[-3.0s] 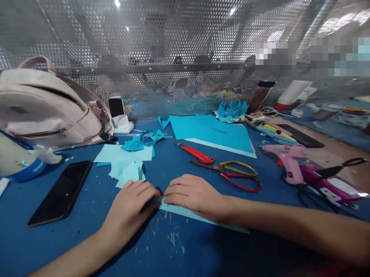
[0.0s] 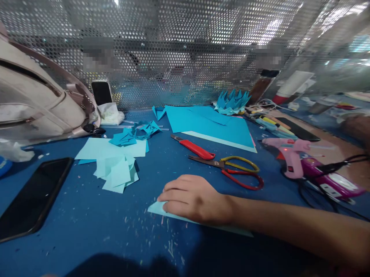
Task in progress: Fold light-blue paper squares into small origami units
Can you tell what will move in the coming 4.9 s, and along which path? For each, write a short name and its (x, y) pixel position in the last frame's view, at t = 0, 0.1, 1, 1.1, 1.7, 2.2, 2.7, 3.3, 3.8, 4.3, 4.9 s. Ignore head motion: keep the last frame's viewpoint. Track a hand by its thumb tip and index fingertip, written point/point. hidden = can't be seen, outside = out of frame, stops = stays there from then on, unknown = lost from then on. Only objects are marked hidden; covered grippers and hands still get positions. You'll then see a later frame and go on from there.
light-blue paper strip: (194, 222) (193, 222) (196, 216) (195, 216) (194, 214) stops
right hand: (168, 204)/(167, 206) (168, 206)/(166, 207) (168, 209)/(169, 209) (169, 208)/(168, 209) (170, 208)/(166, 209) (169, 208)/(165, 209) (168, 214)/(166, 208) (167, 210)/(160, 206) stops

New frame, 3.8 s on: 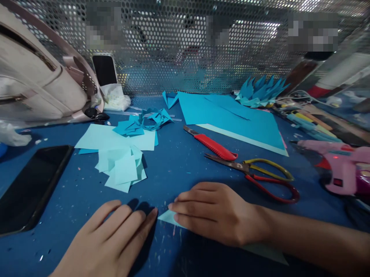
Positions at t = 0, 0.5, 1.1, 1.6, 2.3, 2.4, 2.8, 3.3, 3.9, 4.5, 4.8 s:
light-blue paper strip: (220, 239) (220, 239) (219, 240) (222, 241) (220, 240) (221, 241) (222, 239) (225, 242) (220, 246) (231, 247) (241, 253)
left hand: (139, 232)/(159, 214) (149, 241)/(162, 222) (151, 243)/(163, 222) (141, 238)/(161, 221) (150, 246)/(164, 221) (158, 256)/(167, 225) (162, 263)/(177, 228) (171, 269)/(179, 227) (160, 271)/(179, 230) (160, 273)/(182, 236) (153, 259)/(174, 238)
right hand: (188, 226)/(176, 218) (187, 228)/(175, 219) (187, 228)/(176, 221) (186, 228)/(178, 220) (187, 230)/(177, 222) (187, 233)/(176, 220) (189, 231)/(178, 223) (189, 238)/(173, 221) (175, 235)/(160, 220) (187, 215)/(188, 205) (185, 225)/(184, 210)

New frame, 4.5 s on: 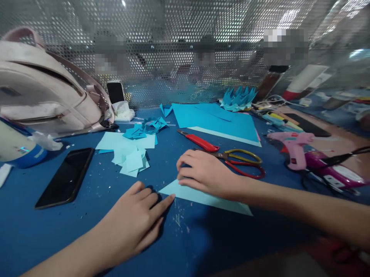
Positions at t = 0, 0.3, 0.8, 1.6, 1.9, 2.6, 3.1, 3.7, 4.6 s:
light-blue paper strip: (207, 199) (213, 202) (210, 236) (202, 227) (201, 218) (194, 209) (192, 205) (191, 205) (192, 214)
left hand: (161, 216)/(176, 198) (156, 205)/(170, 198) (180, 183)/(176, 185) (183, 186)/(181, 186) (179, 184)/(177, 189) (171, 183)/(180, 187) (174, 199)/(183, 197) (176, 205)/(182, 213) (177, 203)/(175, 215)
right hand: (178, 183)/(180, 180) (177, 190)/(176, 181) (185, 198)/(193, 190) (193, 186)/(197, 189) (189, 183)/(190, 182) (195, 185)/(193, 185) (192, 186)/(187, 183) (190, 190)/(186, 191) (183, 209)/(173, 185)

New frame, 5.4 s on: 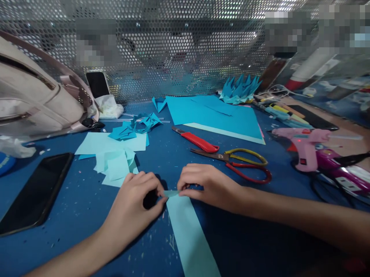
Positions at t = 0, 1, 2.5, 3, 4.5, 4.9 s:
light-blue paper strip: (190, 238) (192, 235) (194, 244) (200, 259) (190, 260) (200, 250)
left hand: (160, 194)/(160, 199) (167, 225)/(179, 218) (167, 244)/(186, 229) (177, 241)/(184, 205) (168, 192)/(177, 170) (165, 199)/(175, 171)
right hand: (180, 193)/(181, 194) (187, 198)/(176, 198) (186, 221)/(175, 194) (194, 192)/(186, 190) (184, 200)/(184, 199) (183, 192)/(184, 194)

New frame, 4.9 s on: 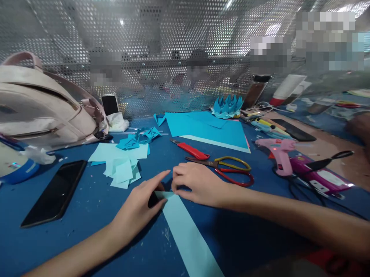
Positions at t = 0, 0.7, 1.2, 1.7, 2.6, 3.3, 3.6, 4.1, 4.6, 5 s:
light-blue paper strip: (188, 236) (185, 225) (184, 223) (184, 225) (186, 227) (182, 223) (182, 226) (183, 224) (187, 237) (192, 248)
left hand: (162, 197)/(170, 172) (155, 204)/(171, 186) (157, 223)/(168, 211) unknown
right hand: (177, 190)/(177, 193) (177, 191)/(182, 195) (178, 204)/(174, 199) (178, 202)/(173, 198) (172, 213)/(157, 203) (179, 202)/(167, 193) (182, 216)/(166, 202) (184, 198)/(172, 191) (169, 211)/(158, 202) (181, 197)/(174, 190)

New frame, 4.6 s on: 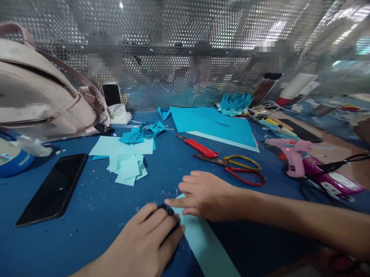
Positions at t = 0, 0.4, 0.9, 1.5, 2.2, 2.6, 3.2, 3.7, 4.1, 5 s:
light-blue paper strip: (205, 242) (209, 253) (213, 255) (190, 259) (221, 209) (221, 213) (224, 216) (222, 213) (224, 217) (226, 224)
left hand: (179, 241)/(188, 226) (187, 237)/(188, 205) (186, 223)/(187, 207) (175, 208)/(187, 196) (190, 200)/(193, 173) (185, 182)/(187, 193) (188, 185)/(190, 184) (195, 192)/(198, 181) (196, 196)/(200, 184) (198, 194)/(208, 198)
right hand: (181, 213)/(169, 202) (196, 198)/(185, 190) (191, 208)/(187, 195) (193, 200)/(188, 194) (195, 195)/(187, 186) (196, 203)/(193, 198) (195, 197)/(194, 195) (196, 190)/(197, 184) (196, 187)/(196, 183) (196, 190)/(198, 191)

